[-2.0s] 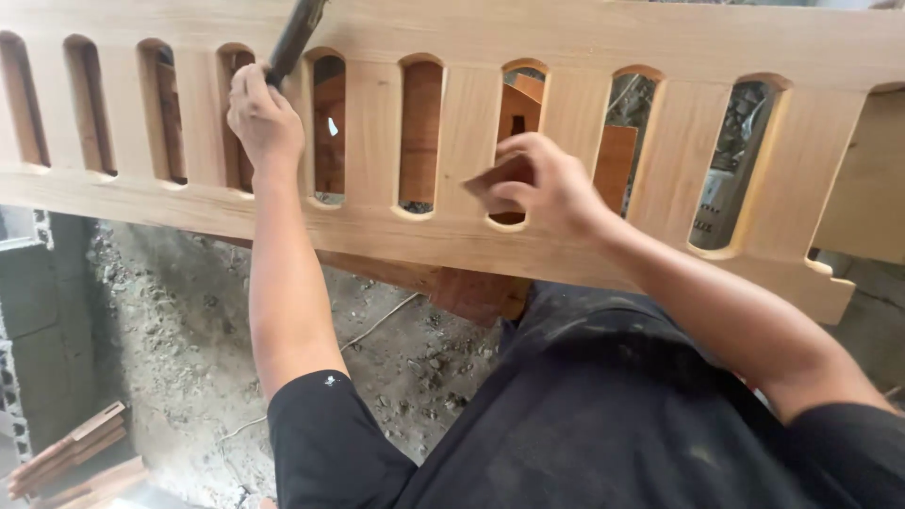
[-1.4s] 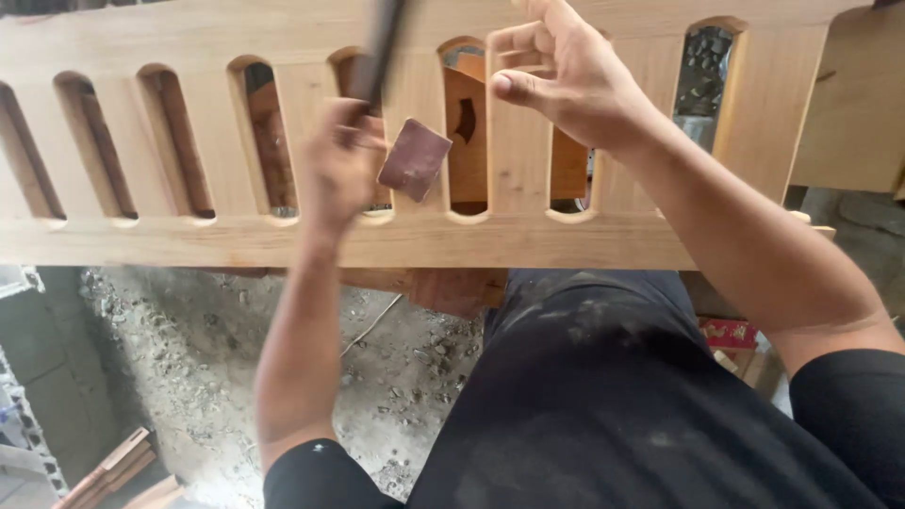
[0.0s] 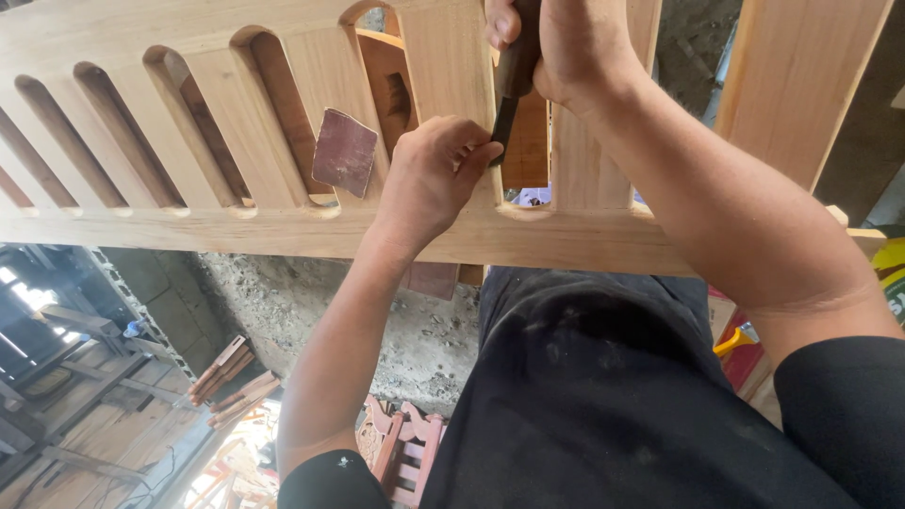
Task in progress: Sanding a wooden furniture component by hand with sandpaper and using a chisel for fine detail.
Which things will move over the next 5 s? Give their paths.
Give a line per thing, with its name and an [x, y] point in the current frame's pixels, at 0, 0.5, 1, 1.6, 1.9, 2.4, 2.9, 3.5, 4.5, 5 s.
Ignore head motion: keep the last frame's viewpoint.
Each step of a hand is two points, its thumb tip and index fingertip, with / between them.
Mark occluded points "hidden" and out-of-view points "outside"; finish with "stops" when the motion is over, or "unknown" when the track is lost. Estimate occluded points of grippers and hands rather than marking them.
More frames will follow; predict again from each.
chisel with dark handle: [515, 79] [512, 84] [509, 76] [513, 85] [514, 91] [511, 83] [572, 36] [518, 68] [512, 71] [511, 73]
left hand: [497, 147]/[482, 143] [495, 151]/[483, 149] [495, 147]/[480, 143] [495, 155]/[481, 149] [501, 162]/[485, 159] [498, 156]/[481, 152] [473, 189]/[504, 175] [495, 149]/[482, 145] stops
right hand: outside outside outside outside outside outside/[506, 1] outside outside outside outside

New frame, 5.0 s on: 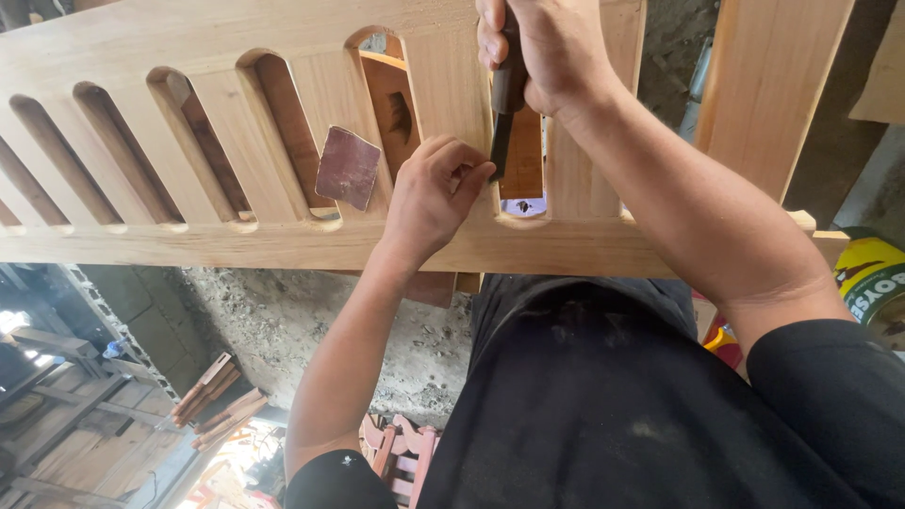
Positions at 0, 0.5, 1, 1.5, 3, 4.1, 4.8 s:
chisel with dark handle: [506, 96] [398, 134] [232, 148] [218, 144] [216, 155] [218, 171] [218, 171]
reddish-brown sandpaper piece: [348, 168] [348, 168] [348, 182] [503, 116] [478, 73] [536, 189] hidden
left hand: [489, 167]/[476, 165] [408, 167]/[418, 134] [256, 150]/[221, 150] [251, 143]/[190, 144] [255, 151]/[182, 156] [447, 58]/[436, 8] [352, 71]/[329, 43]
right hand: outside/[504, 18] [309, 28]/[334, 47] [370, 182]/[354, 119] [508, 152]/[516, 137] [491, 94]/[467, 51] [583, 167]/[528, 161] [543, 130]/[519, 122]

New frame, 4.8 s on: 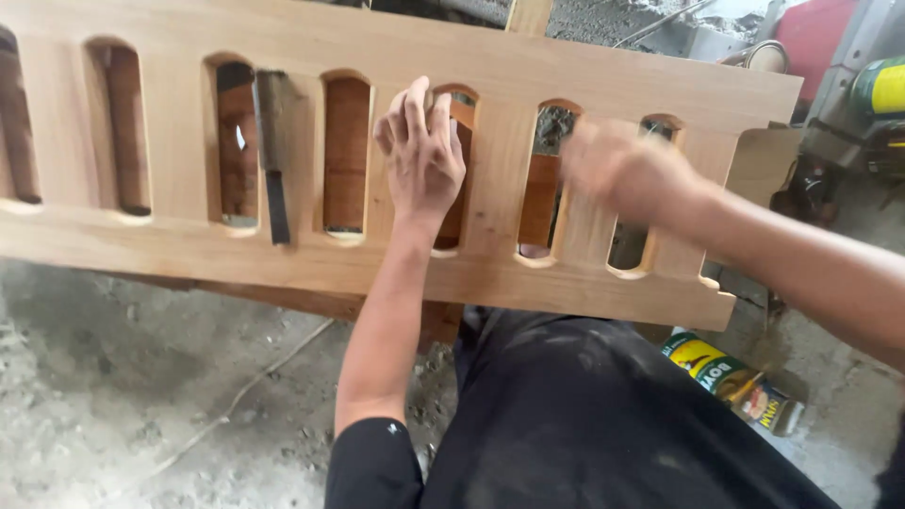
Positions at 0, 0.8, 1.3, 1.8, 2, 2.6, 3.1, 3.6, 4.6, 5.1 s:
reddish-brown sandpaper piece: hidden hidden [568, 193] [567, 208] [566, 215] [565, 234] [566, 225] hidden hidden [560, 232]
left hand: [448, 126]/[441, 102] [447, 125]/[438, 103] [445, 122]/[439, 101] [442, 125]/[439, 108] [444, 125]/[439, 107] [442, 119]/[438, 104] [446, 113]/[443, 99] [448, 114]/[444, 100] [452, 110]/[450, 98] [488, 207]/[486, 185]
right hand: [574, 207]/[557, 198] [584, 173]/[566, 176] [600, 175]/[562, 173] [583, 226]/[550, 222] [582, 220]/[549, 214] [584, 240]/[551, 226] [597, 218]/[552, 208] [588, 214]/[554, 196] [589, 202]/[556, 196] [584, 205]/[551, 201]

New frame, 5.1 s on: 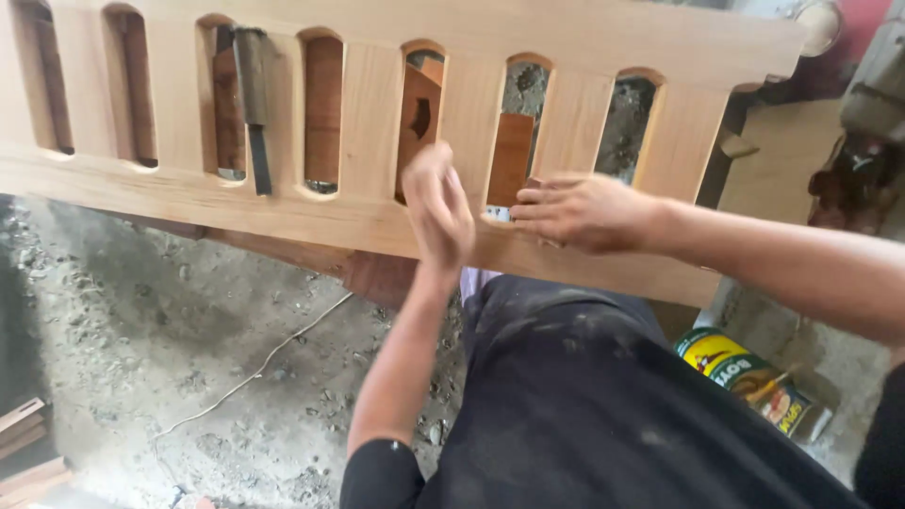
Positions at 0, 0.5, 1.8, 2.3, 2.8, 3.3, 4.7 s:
reddish-brown sandpaper piece: [537, 198] [730, 94] [620, 64] [604, 108] [603, 140] [614, 60] [595, 143]
left hand: [454, 171]/[451, 149] [604, 147]/[557, 93] [518, 56]/[482, 3] [516, 55]/[484, 0] [523, 49]/outside [516, 55]/outside [511, 46]/outside
right hand: [563, 169]/[528, 166] [746, 104]/[726, 105] [613, 113]/[619, 75] [611, 116]/[613, 81] [608, 146]/[611, 105] [599, 132]/[600, 101] [608, 141]/[601, 100]

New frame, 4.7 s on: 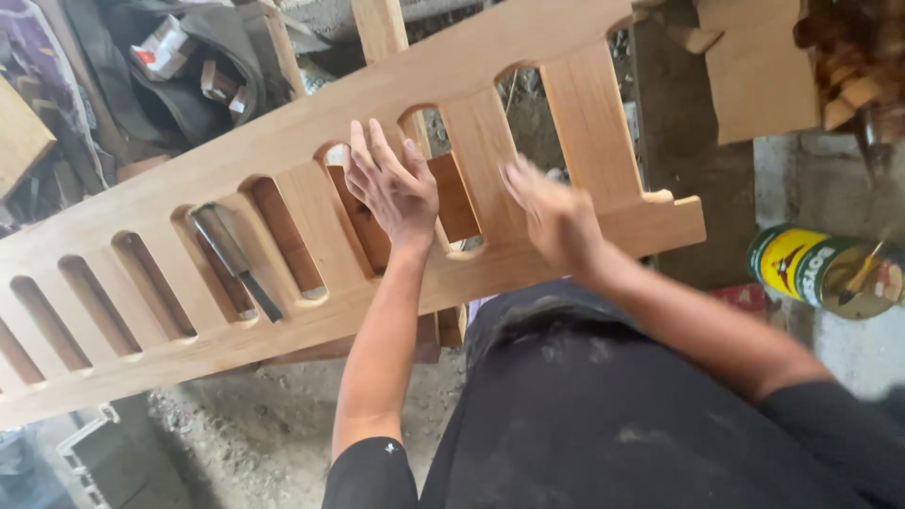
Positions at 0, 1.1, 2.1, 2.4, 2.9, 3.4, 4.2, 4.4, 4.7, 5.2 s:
reddish-brown sandpaper piece: [515, 184] [531, 190] [534, 198] [519, 157] [505, 133] [515, 167] [536, 211] [510, 136] [489, 127] [515, 221]
left hand: [411, 144]/[371, 122] [511, 190]/[537, 169] [514, 205]/[538, 191] [508, 187]/[530, 183] [512, 192]/[538, 176] [505, 178]/[526, 154] [419, 207]/[374, 193] [412, 214]/[376, 199] [403, 219]/[374, 204] [398, 225]/[372, 209]
right hand: [527, 175]/[499, 150] [636, 141]/[664, 115] [643, 139]/[660, 130] [645, 140]/[658, 131] [642, 146]/[653, 141] [642, 148]/[650, 147] [536, 229]/[502, 209] [509, 196]/[477, 174] [491, 173]/[465, 155] [514, 209]/[483, 196]

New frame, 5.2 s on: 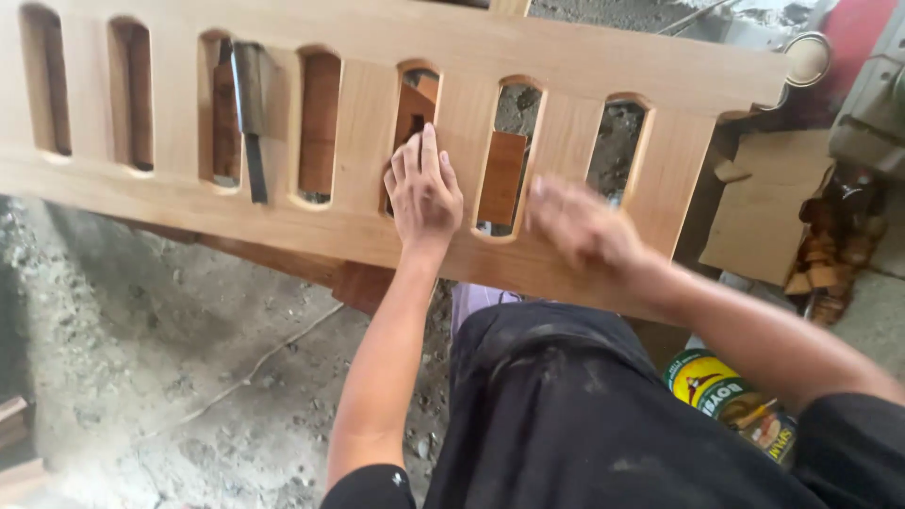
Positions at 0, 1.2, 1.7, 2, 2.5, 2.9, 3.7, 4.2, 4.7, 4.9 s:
reddish-brown sandpaper piece: [559, 208] [559, 180] [568, 134] [596, 138] [610, 113] [585, 176] [587, 128] [588, 154] [566, 126] [568, 83]
left hand: [444, 153]/[426, 122] [433, 150]/[413, 119] [437, 149]/[417, 117] [437, 146]/[418, 116] [435, 152]/[417, 123] [430, 153]/[411, 124] [431, 143]/[413, 112] [429, 139]/[409, 106] [428, 142]/[408, 110] [426, 144]/[405, 113]
right hand: [563, 197]/[542, 169] [547, 176]/[533, 154] [551, 172]/[544, 140] [580, 169]/[567, 136] [579, 157]/[575, 118] [573, 197]/[564, 162] [570, 149]/[556, 117] [573, 149]/[566, 115] [557, 159]/[547, 126] [543, 130]/[536, 101]

